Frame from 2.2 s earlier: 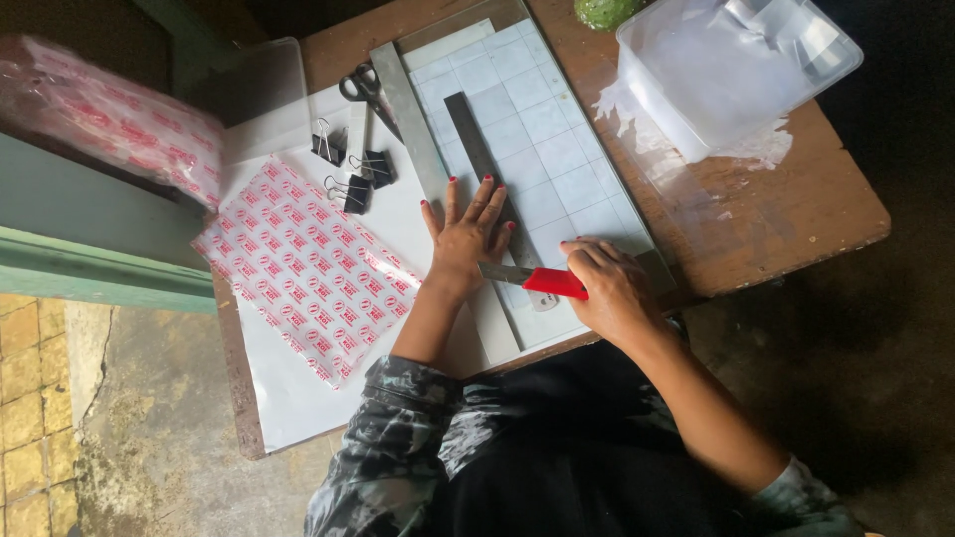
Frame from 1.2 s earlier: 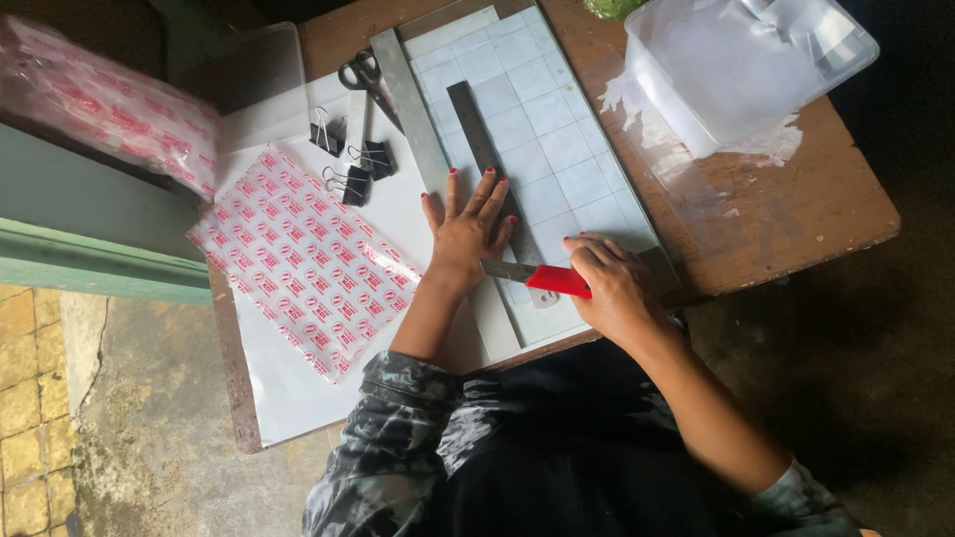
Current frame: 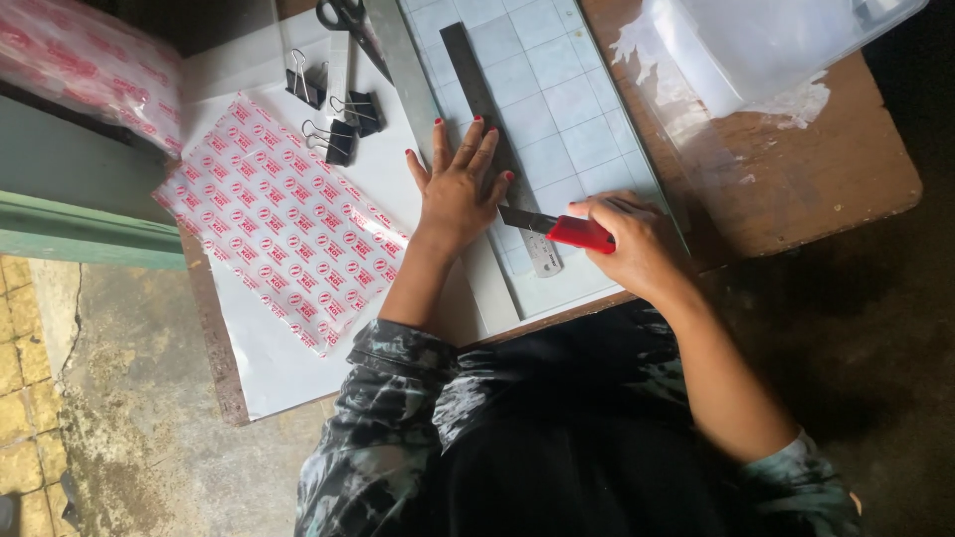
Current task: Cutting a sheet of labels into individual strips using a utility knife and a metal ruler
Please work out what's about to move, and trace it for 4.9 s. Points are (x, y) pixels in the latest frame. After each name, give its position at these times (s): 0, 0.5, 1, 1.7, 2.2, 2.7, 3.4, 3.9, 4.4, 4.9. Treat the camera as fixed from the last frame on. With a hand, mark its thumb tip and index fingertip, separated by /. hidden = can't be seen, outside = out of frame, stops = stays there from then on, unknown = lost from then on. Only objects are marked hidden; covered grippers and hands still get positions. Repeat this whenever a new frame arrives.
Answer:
red utility knife: (567, 230) (565, 234) (563, 232) (535, 85) (486, 61) (488, 77) (554, 227) (587, 307) (579, 236) (493, 61)
right hand: (589, 239)/(578, 221) (585, 242)/(586, 232) (584, 241)/(587, 236) (553, 125)/(543, 98) (507, 95)/(496, 55) (508, 118)/(499, 76) (570, 271)/(560, 225) (609, 369)/(605, 316) (605, 290)/(591, 237) (510, 96)/(501, 58)

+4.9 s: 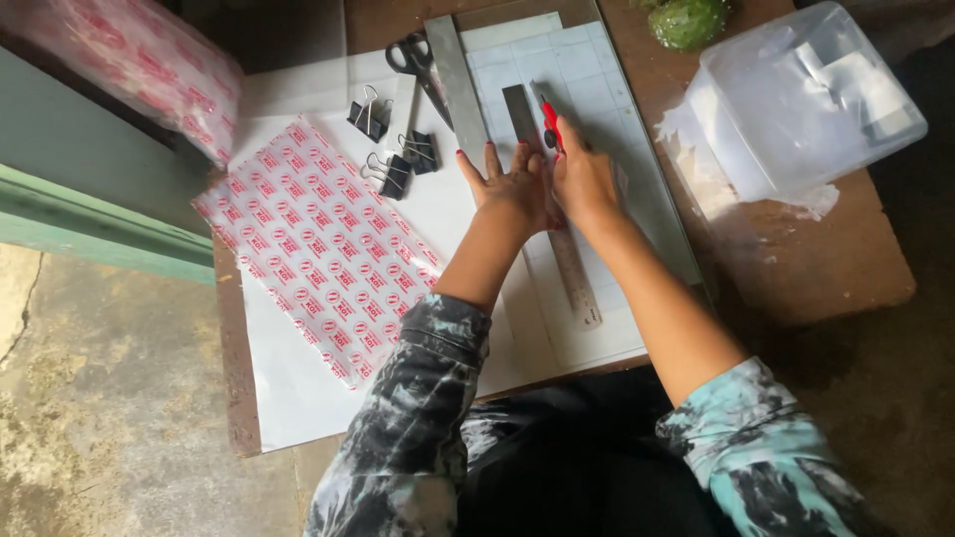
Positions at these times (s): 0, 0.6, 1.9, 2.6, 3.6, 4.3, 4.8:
red utility knife: (552, 124) (552, 147) (634, 379) (565, 246) (739, 234) (800, 311) (782, 311)
thin metal ruler: (552, 207) (553, 204) (554, 201) (555, 198) (678, 205) (695, 243) (677, 257)
clear plastic strip: hidden hidden hidden hidden (555, 192) (555, 192) (598, 245)
left hand: (561, 226)/(535, 157) (551, 217)/(535, 155) (567, 227)/(536, 152) (559, 287)/(547, 246) (553, 301)/(555, 261) (599, 382)/(596, 349) (589, 346)/(577, 344)
right hand: (563, 157)/(559, 122) (562, 182)/(557, 144) (656, 451)/(652, 394) (573, 293)/(602, 269) (708, 294)/(728, 281) (740, 348)/(752, 330) (724, 349)/(737, 334)

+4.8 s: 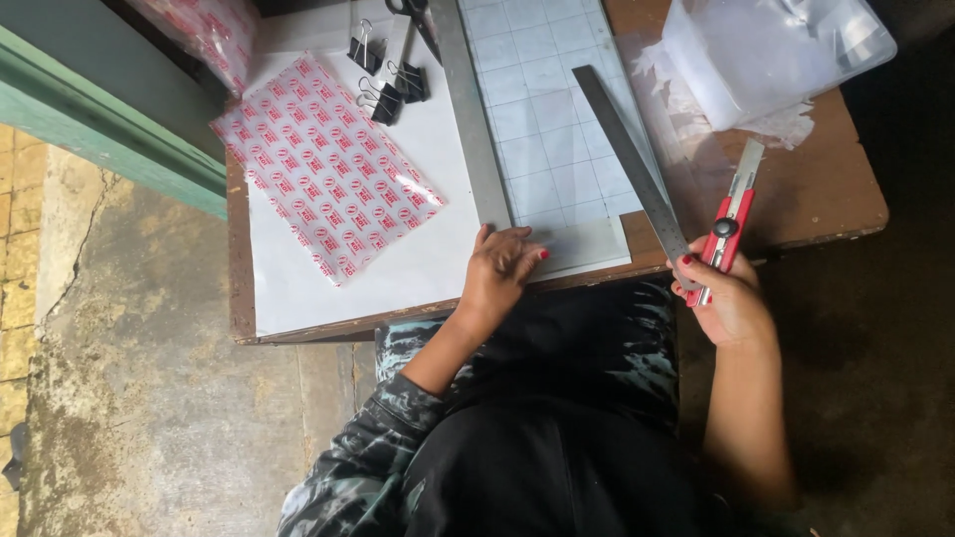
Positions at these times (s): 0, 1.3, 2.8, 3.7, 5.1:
red utility knife: (730, 221) (752, 222) (788, 227) (776, 211) (689, 254)
thin metal ruler: (634, 173) (657, 154) (683, 145) (666, 138) (595, 187)
clear plastic strip: (564, 167) (156, 0) (537, 156) (536, 156) (549, 149)
left hand: (548, 255)/(539, 256) outside (528, 192)/(512, 151) (514, 186)/(507, 143) (551, 170)/(543, 125)
right hand: (675, 260)/(689, 247) (694, 256)/(708, 247) (728, 271)/(740, 252) (719, 256)/(727, 239) (640, 291)/(652, 279)

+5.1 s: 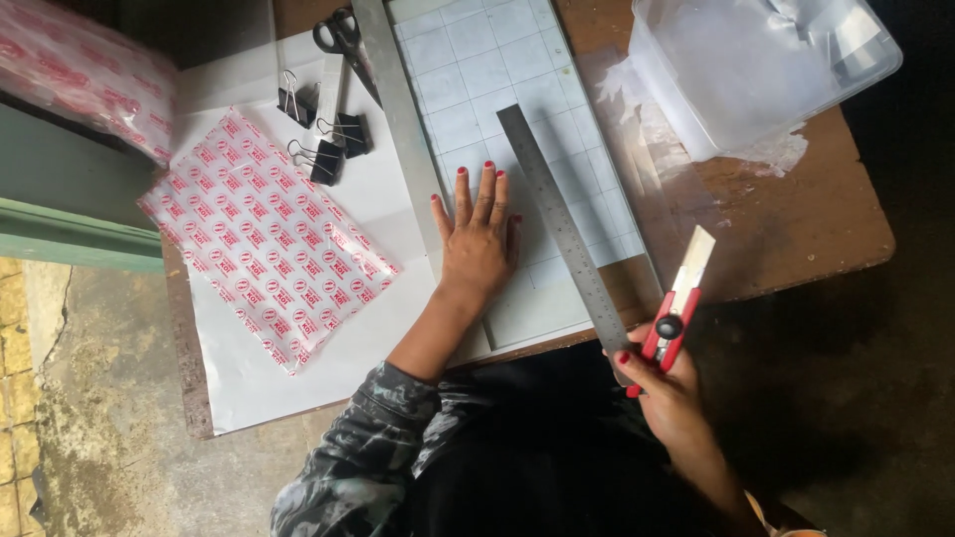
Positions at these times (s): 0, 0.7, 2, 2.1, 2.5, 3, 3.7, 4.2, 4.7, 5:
red utility knife: (673, 313) (642, 318) (635, 319) (634, 319) (655, 318) (663, 277) (569, 204) (570, 203) (567, 215) (572, 231)
left hand: (516, 222)/(502, 175) (531, 223)/(522, 180) (535, 223)/(529, 179) (534, 224)/(528, 179) (536, 223)/(530, 180) (539, 226)/(530, 179) stops
right hand: (621, 357)/(634, 340) (594, 355)/(606, 346) (587, 357)/(599, 350) (588, 356)/(599, 352) (613, 345)/(619, 344) (645, 307)/(661, 266) (585, 245)/(573, 203) (586, 247)/(573, 204) (582, 259)/(567, 215) (590, 279)/(573, 237)

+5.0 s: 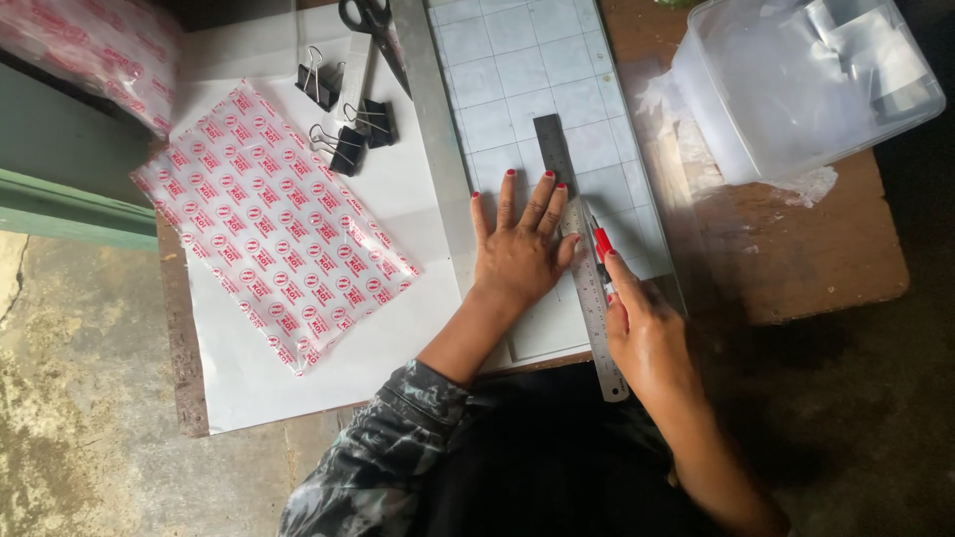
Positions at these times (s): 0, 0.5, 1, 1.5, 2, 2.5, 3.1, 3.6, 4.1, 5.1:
red utility knife: (603, 248) (610, 287) (596, 213) (600, 238) (613, 285) (600, 210) (602, 248) (669, 267) (604, 182) (706, 349)
clear plastic strip: (533, 201) (528, 207) (528, 204) (531, 202) (531, 205) (534, 199) (529, 203) (490, 212) (495, 215) (502, 214)
right hand: (616, 298)/(605, 254) (627, 345)/(618, 301) (607, 258)/(601, 217) (613, 286)/(604, 240) (631, 343)/(620, 299) (608, 252)/(603, 208) (618, 301)/(607, 254) (647, 298)/(666, 262) (613, 237)/(637, 210) (662, 362)/(673, 350)

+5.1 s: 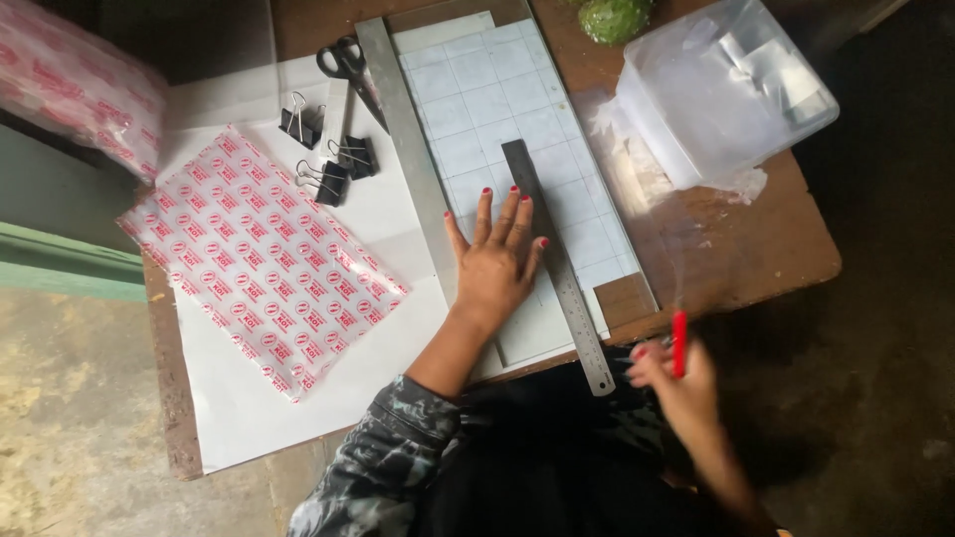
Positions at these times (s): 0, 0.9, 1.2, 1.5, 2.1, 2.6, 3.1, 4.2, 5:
red utility knife: (679, 336) (836, 397) (834, 397) (824, 396) (797, 384) (686, 353) (657, 345) (658, 296) (572, 237)
thin metal ruler: (558, 267) (738, 202) (730, 203) (717, 202) (673, 220) (571, 258) (557, 265) stops
clear plastic strip: (480, 227) (499, 227) stops
left hand: (542, 242)/(527, 201) (547, 271)/(529, 225) (560, 267)/(541, 221) (560, 267)/(542, 220) (557, 266)/(537, 217) (540, 257)/(520, 214) (547, 252)/(529, 210) stops
right hand: (642, 353)/(650, 342) (739, 388)/(774, 397) (737, 392)/(769, 403) (730, 391)/(763, 403) (710, 387)/(739, 396) (624, 379)/(651, 390) (604, 373)/(629, 381) (643, 330)/(666, 291) (586, 268)/(572, 232)

